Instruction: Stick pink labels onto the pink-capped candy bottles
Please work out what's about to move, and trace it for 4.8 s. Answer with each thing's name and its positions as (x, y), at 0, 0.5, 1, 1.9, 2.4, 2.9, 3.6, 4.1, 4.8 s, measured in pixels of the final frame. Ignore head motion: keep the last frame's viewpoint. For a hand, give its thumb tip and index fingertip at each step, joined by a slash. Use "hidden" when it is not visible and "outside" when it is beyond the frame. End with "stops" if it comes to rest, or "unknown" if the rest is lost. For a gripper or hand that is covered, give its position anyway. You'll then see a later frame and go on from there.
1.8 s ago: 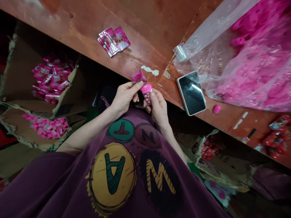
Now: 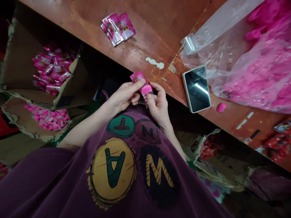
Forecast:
pink-capped candy bottle: (147, 93) (146, 92) (148, 94) (141, 82) (45, 44) hidden hidden hidden hidden
pink foil label: (138, 79) (140, 79) (144, 80) (140, 79) (43, 41) hidden hidden hidden hidden
stack of pink foil labels: (118, 28) (118, 28) (118, 28) (118, 28) (118, 28) (129, 28) (159, 53) (164, 60) hidden
smartphone in white case: (196, 89) (196, 89) (196, 89) (196, 89) (196, 89) (196, 89) (210, 90) (209, 92) (211, 98)
left hand: (147, 72)/(143, 87) (151, 80)/(147, 92) (153, 84)/(148, 95) (150, 83)/(146, 92) (52, 40)/(55, 49) (135, 33)/(137, 24) (167, 65)/(169, 53) (169, 68)/(169, 57) (176, 74)/(178, 62)
right hand: (147, 94)/(149, 84) (148, 90)/(150, 80) (153, 88)/(150, 80) (143, 91)/(146, 85) (140, 95)/(138, 90) (132, 94)/(127, 93) (190, 94)/(194, 86) (189, 97)/(202, 89) (178, 65)/(176, 56)

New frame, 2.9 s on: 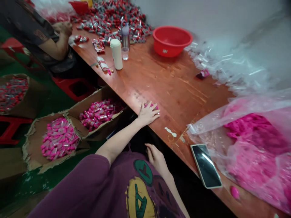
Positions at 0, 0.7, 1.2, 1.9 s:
stack of pink foil labels: (153, 107) (169, 124) (172, 129) hidden
smartphone in white case: (206, 165) (203, 161) (205, 164) (211, 172)
left hand: (157, 112)/(158, 108) (175, 134)/(175, 127) (176, 136)/(175, 129) (181, 142)/(181, 134)
right hand: (148, 147)/(143, 144) (194, 162)/(196, 157) (194, 166)/(203, 161) (183, 139)/(182, 133)

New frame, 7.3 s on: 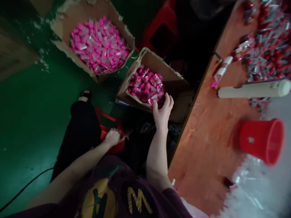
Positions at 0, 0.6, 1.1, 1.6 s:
right hand: (155, 100)/(167, 92) (142, 89)/(142, 76) (154, 96)/(157, 91) (131, 81)/(136, 71)

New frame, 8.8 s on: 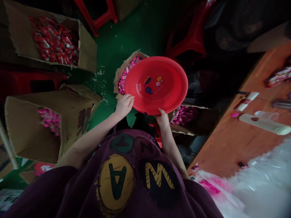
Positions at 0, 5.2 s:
left hand: (134, 99)/(136, 97) (155, 90)/(153, 85)
right hand: (159, 109)/(160, 105) (147, 96)/(148, 98)

